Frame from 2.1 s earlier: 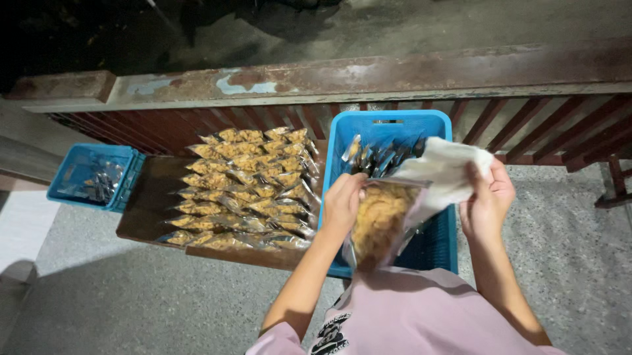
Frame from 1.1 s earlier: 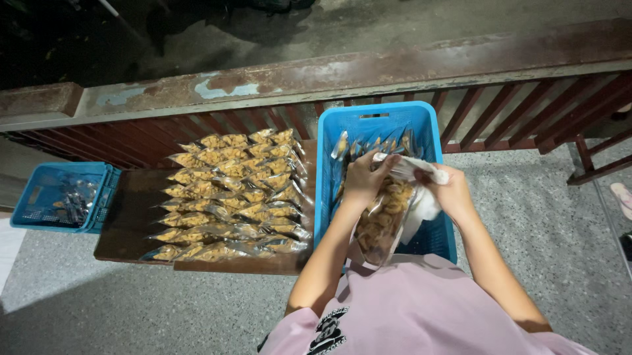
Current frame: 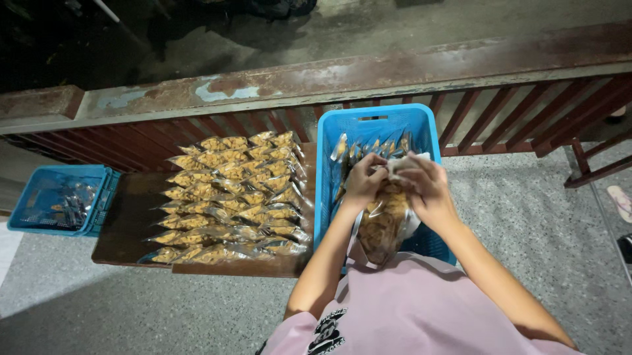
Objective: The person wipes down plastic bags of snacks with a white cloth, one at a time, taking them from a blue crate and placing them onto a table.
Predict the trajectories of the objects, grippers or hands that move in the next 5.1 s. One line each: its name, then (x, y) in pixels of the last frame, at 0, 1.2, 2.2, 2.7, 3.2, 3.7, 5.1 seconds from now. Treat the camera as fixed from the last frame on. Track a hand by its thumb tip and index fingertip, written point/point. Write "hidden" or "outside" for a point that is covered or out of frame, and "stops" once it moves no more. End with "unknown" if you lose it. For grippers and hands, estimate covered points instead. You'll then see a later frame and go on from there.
white cloth: (413, 192) (423, 200) (422, 215) (432, 216) (417, 205) (416, 209) (419, 165)
clear bag of yellow snacks: (383, 219) (388, 216) (389, 219) (393, 219) (387, 218) (379, 210) (378, 173)
left hand: (385, 168)/(384, 162) (387, 163)/(391, 156) (383, 163)/(392, 158) (389, 164)/(392, 164) (389, 172)/(391, 168) (377, 154)/(378, 151) (344, 126)/(370, 115)
right hand: (412, 188)/(403, 174) (406, 172)/(411, 160) (420, 176)/(409, 162) (434, 178)/(429, 164) (397, 185)/(389, 166) (420, 180)/(423, 168) (407, 174)/(405, 169)

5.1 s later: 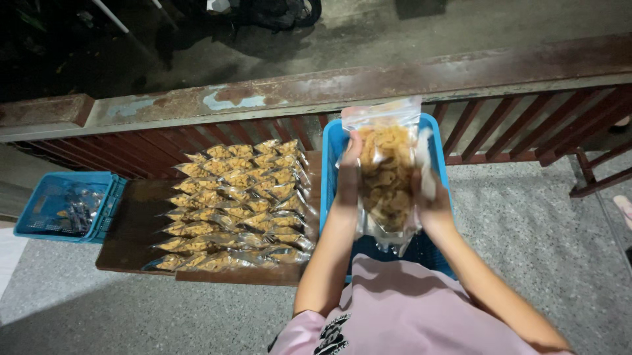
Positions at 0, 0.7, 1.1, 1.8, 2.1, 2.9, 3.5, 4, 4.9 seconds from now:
white cloth: (426, 168) (382, 152) (398, 215) (408, 220) (415, 226) (416, 237) (403, 235) stops
clear bag of yellow snacks: (385, 176) (371, 132) (371, 139) (390, 193) (387, 197) (393, 180) (354, 167) (299, 145) (309, 150)
left hand: (352, 129)/(377, 118) (359, 130)/(365, 110) (337, 126)/(367, 110) (380, 177)/(400, 170) (386, 179)/(400, 172) (389, 170)/(382, 154) (359, 169)/(329, 153) (283, 136)/(283, 126) (297, 150)/(299, 139)
right hand: (414, 177)/(412, 173) (375, 171)/(404, 134) (417, 171)/(405, 162) (406, 165)/(405, 142) (390, 161)/(393, 126) (409, 180)/(415, 146) (364, 154)/(361, 142) (306, 125)/(301, 121) (312, 142)/(315, 146)

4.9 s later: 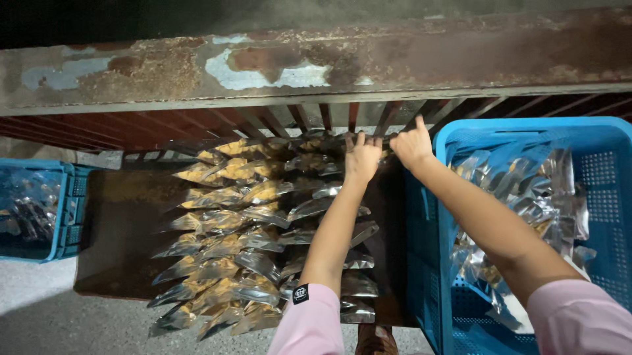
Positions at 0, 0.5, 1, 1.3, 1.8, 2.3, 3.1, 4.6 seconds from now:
white cloth: (518, 308) (518, 308) (575, 305) (576, 317) outside outside outside outside
clear bag of yellow snacks: (387, 153) (408, 165) stops
clear bag of yellow snacks: hidden hidden (544, 301) (544, 301) (548, 292) outside outside outside
left hand: (372, 155)/(376, 138) (437, 169)/(440, 160) outside/(530, 332) (530, 348)/(517, 326) (541, 336)/(532, 328) outside outside outside
right hand: (400, 145)/(402, 151) (543, 255)/(546, 250) (570, 336)/(560, 315) (596, 319)/(585, 303) outside outside outside outside

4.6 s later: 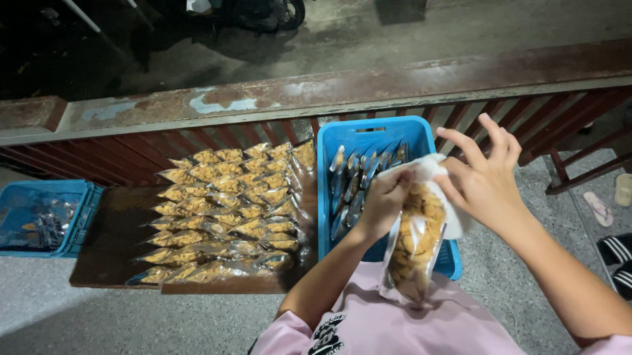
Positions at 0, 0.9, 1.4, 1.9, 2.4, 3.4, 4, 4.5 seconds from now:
white cloth: (442, 192) (441, 193) (455, 202) (459, 195) (460, 210) (461, 224) (402, 216) (417, 198)
clear bag of yellow snacks: (415, 237) (415, 242) (415, 237) (418, 238) (423, 244) (408, 226) (380, 186) (383, 198)
left hand: (411, 171)/(424, 166) (417, 172)/(425, 168) (410, 173)/(424, 171) (414, 176)/(421, 172) (420, 183)/(431, 174) (381, 162)/(391, 162) (384, 123)/(404, 135) (406, 148)/(418, 152)
right hand: (439, 177)/(444, 168) (439, 182)/(426, 173) (450, 185)/(458, 175) (468, 190)/(471, 176) (438, 190)/(445, 184) (466, 170)/(464, 145) (408, 223)/(408, 192) (420, 176)/(426, 153)

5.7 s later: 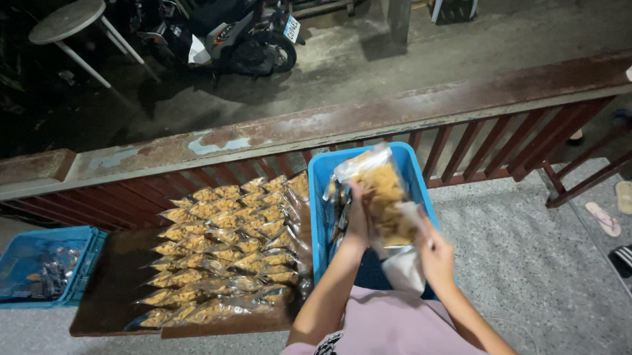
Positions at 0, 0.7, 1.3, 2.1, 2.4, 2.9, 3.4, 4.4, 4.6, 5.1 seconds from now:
white cloth: (407, 256) (390, 276) (390, 276) (390, 276) (390, 276) (390, 276) (390, 276) (404, 272) (422, 280) (441, 282)
clear bag of yellow snacks: (381, 195) (366, 213) (370, 218) (311, 225) (288, 196) (307, 196) (303, 200) stops
left hand: (348, 181)/(379, 175) (330, 192)/(369, 188) (341, 198)/(370, 194) (290, 208)/(296, 205) (270, 197)/(275, 194) (297, 198)/(295, 195) (295, 202)/(296, 198) (392, 237)/(389, 230) (390, 228)/(388, 210) (392, 219)/(389, 211)
right hand: (420, 233)/(419, 215) (382, 258)/(368, 255) (394, 293)/(379, 267) (319, 223)/(324, 200) (293, 201)/(299, 185) (296, 198)/(313, 185) (300, 198)/(308, 189) (419, 270)/(420, 261) (442, 287)/(443, 262) (457, 277)/(448, 282)

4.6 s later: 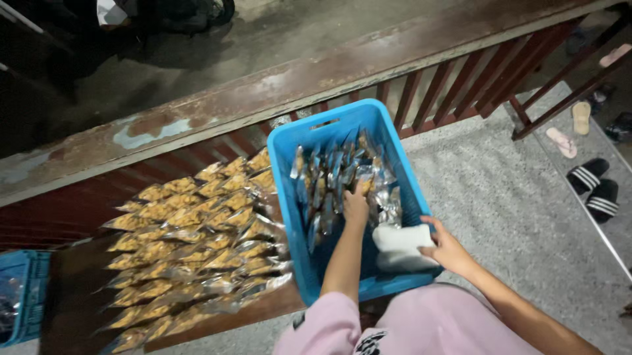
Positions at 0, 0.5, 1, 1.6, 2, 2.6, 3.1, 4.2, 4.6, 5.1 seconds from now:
white cloth: (404, 247) (424, 247) (401, 219) (411, 194) (398, 206) (397, 210) (401, 194) (386, 210) (401, 221) (395, 212)
clear bag of yellow snacks: (363, 184) (364, 181) (352, 195) (379, 227) (363, 242) (364, 246) (368, 249) (368, 256) (373, 255) (367, 253)
left hand: (365, 195)/(361, 177) (367, 185)/(362, 178) (338, 226)/(335, 226) (305, 227)/(310, 215) (345, 188)/(344, 190) (355, 185)/(357, 188) (358, 190)/(358, 187) (352, 190)/(362, 190) (350, 189)/(367, 192) (343, 191)/(355, 190)
right hand: (425, 250)/(423, 224) (440, 240)/(431, 245) (439, 213)/(407, 198) (412, 192)/(408, 175) (404, 210)/(395, 182) (402, 208)/(393, 189) (401, 203)/(399, 179) (384, 210)/(374, 190) (378, 204)/(359, 190) (390, 199)/(371, 192)

